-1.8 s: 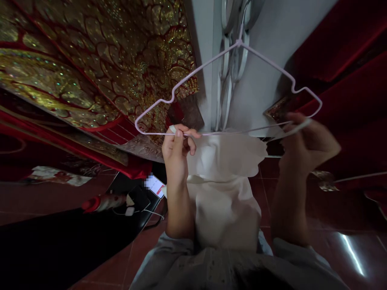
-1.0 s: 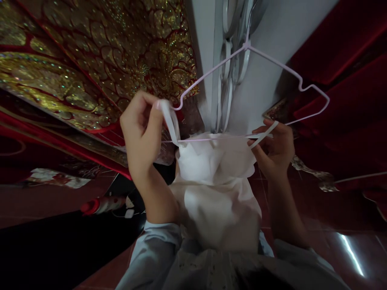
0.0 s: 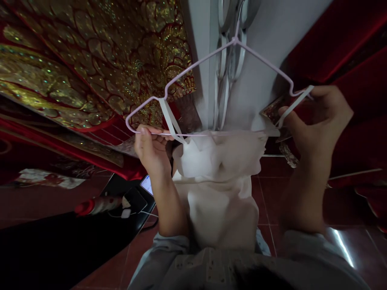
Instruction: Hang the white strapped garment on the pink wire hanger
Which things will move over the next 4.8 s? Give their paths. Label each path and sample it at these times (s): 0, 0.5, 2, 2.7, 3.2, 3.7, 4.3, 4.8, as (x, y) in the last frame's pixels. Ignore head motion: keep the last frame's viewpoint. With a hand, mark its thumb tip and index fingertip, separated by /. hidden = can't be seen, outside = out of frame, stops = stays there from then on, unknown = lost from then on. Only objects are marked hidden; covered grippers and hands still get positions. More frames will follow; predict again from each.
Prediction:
pink wire hanger: (229, 93) (226, 95) (230, 94) (223, 94) (227, 94) (227, 93) (228, 94) (237, 93)
left hand: (144, 123)/(156, 136) (147, 126)/(162, 136) (186, 131)/(193, 140) (180, 128)/(185, 138) (182, 133)/(189, 142) (184, 136)/(189, 142) (147, 141)/(148, 137) (120, 142)/(121, 132)
right hand: (280, 107)/(293, 96) (221, 160)/(219, 137) (240, 147)/(244, 128) (277, 124)/(278, 112) (296, 117)/(342, 83) (327, 133)/(351, 110) (241, 149)/(249, 123) (245, 148)/(252, 121)

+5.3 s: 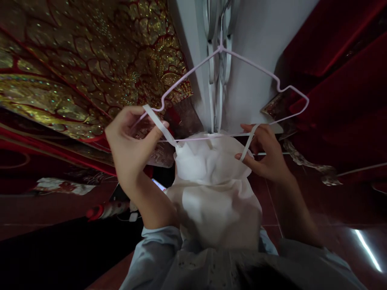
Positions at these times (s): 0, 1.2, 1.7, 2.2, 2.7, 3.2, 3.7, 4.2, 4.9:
pink wire hanger: (221, 98) (214, 102) (217, 99) (217, 100) (213, 98) (217, 98) (229, 96) (224, 96) (223, 98)
white strapped garment: (216, 187) (227, 188) (217, 190) (209, 189) (219, 187) (219, 185) (221, 191) (214, 188) (210, 190)
left hand: (169, 121)/(156, 115) (166, 129)/(170, 135) (180, 143)/(187, 149) (143, 133)/(139, 125) (163, 131)/(170, 139) (165, 130)/(173, 139) (172, 128)/(178, 136) (141, 138)/(146, 133) (164, 117)/(159, 103)
right hand: (232, 155)/(238, 127) (314, 106)/(317, 103) (230, 148)/(227, 138) (231, 147)/(227, 135) (267, 130)/(267, 118) (293, 108)/(328, 71) (258, 136)/(270, 115) (240, 137)/(252, 114) (234, 144)/(249, 122)

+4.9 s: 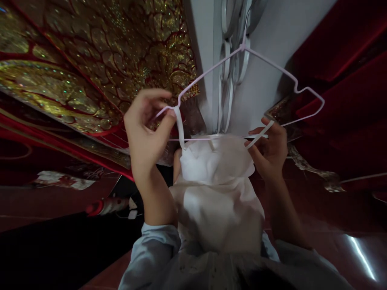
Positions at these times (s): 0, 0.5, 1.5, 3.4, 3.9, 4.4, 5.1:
pink wire hanger: (237, 98) (226, 99) (219, 98) (226, 97) (228, 99) (224, 97) (234, 99)
white strapped garment: (219, 191) (227, 192) (226, 190) (224, 192) (227, 193) (227, 191) (217, 190)
left hand: (176, 114)/(173, 100) (178, 133)/(178, 132) (170, 130)/(171, 132) (173, 131)/(182, 132) (177, 132)/(184, 139) (174, 132)/(182, 140) (145, 133)/(137, 126)
right hand: (243, 146)/(260, 124) (236, 150)/(251, 127) (264, 113)/(284, 90) (229, 151)/(226, 136) (263, 136)/(266, 113) (265, 129)/(274, 99) (232, 152)/(235, 133)

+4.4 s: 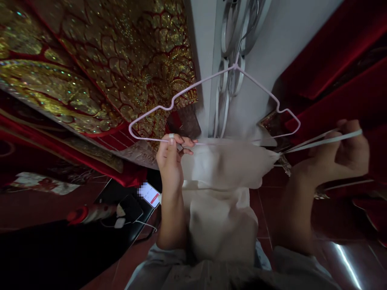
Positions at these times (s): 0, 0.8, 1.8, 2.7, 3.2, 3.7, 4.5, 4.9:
pink wire hanger: (221, 107) (230, 109) (224, 110) (228, 108) (228, 108) (227, 109) (224, 110) (222, 108)
white strapped garment: (223, 195) (213, 195) (217, 197) (223, 191) (216, 195) (215, 193) (224, 195) (223, 192)
left hand: (173, 136)/(180, 145) (143, 137)/(136, 129) (168, 136)/(172, 140) (172, 136)/(178, 143) (183, 150)/(190, 150) (155, 131)/(145, 121) (174, 132)/(183, 139) (173, 133)/(182, 139)
right hand: (257, 137)/(265, 111) (227, 158)/(230, 140) (270, 147)/(279, 137) (280, 130)/(283, 122) (223, 151)/(218, 143) (220, 156)/(218, 138) (267, 137)/(263, 133) (308, 132)/(335, 120)

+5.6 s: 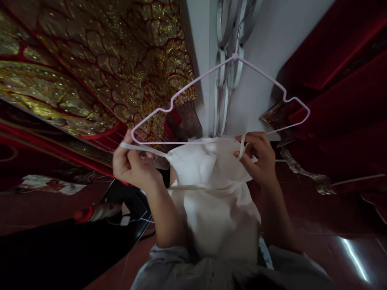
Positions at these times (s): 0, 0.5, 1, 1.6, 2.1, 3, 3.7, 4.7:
pink wire hanger: (226, 103) (233, 106) (222, 105) (228, 105) (232, 105) (227, 105) (237, 105) (241, 107)
white strapped garment: (215, 193) (214, 194) (217, 196) (220, 199) (218, 196) (223, 194) (224, 195) (225, 197)
left hand: (133, 143)/(131, 138) (169, 115)/(168, 115) (176, 144)/(175, 145) (177, 144)/(179, 146) (178, 144)/(180, 145) (177, 143)/(179, 145) (178, 140)/(181, 144) (182, 139)/(186, 142)
right hand: (234, 151)/(235, 141) (233, 154)/(237, 142) (228, 153)/(231, 143) (295, 135)/(309, 133) (238, 142)/(234, 143) (330, 119)/(321, 116) (308, 103)/(306, 113) (294, 119)/(299, 95)

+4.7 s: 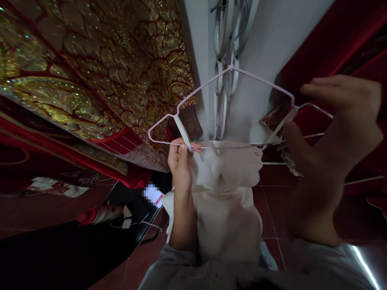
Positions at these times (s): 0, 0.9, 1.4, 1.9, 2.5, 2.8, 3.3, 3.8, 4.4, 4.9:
pink wire hanger: (238, 111) (224, 110) (220, 109) (222, 110) (222, 110) (225, 109) (227, 110) (233, 110) stops
white strapped garment: (224, 196) (214, 196) (216, 197) (221, 196) (221, 197) (222, 192) (225, 195) (216, 196) stops
left hand: (183, 142)/(187, 145) (118, 143)/(133, 123) (174, 141)/(185, 143) (176, 141)/(185, 150) (175, 141)/(185, 150) (177, 141)/(188, 151) (177, 141)/(189, 150) (180, 153)/(179, 147) (137, 148)/(130, 142) (169, 145)/(139, 117)
right hand: (286, 122)/(288, 101) (218, 155)/(215, 142) (219, 158)/(217, 143) (252, 144)/(252, 149) (267, 134)/(277, 111) (278, 129)/(315, 101) (299, 136)/(336, 125) (228, 162)/(234, 137) stops

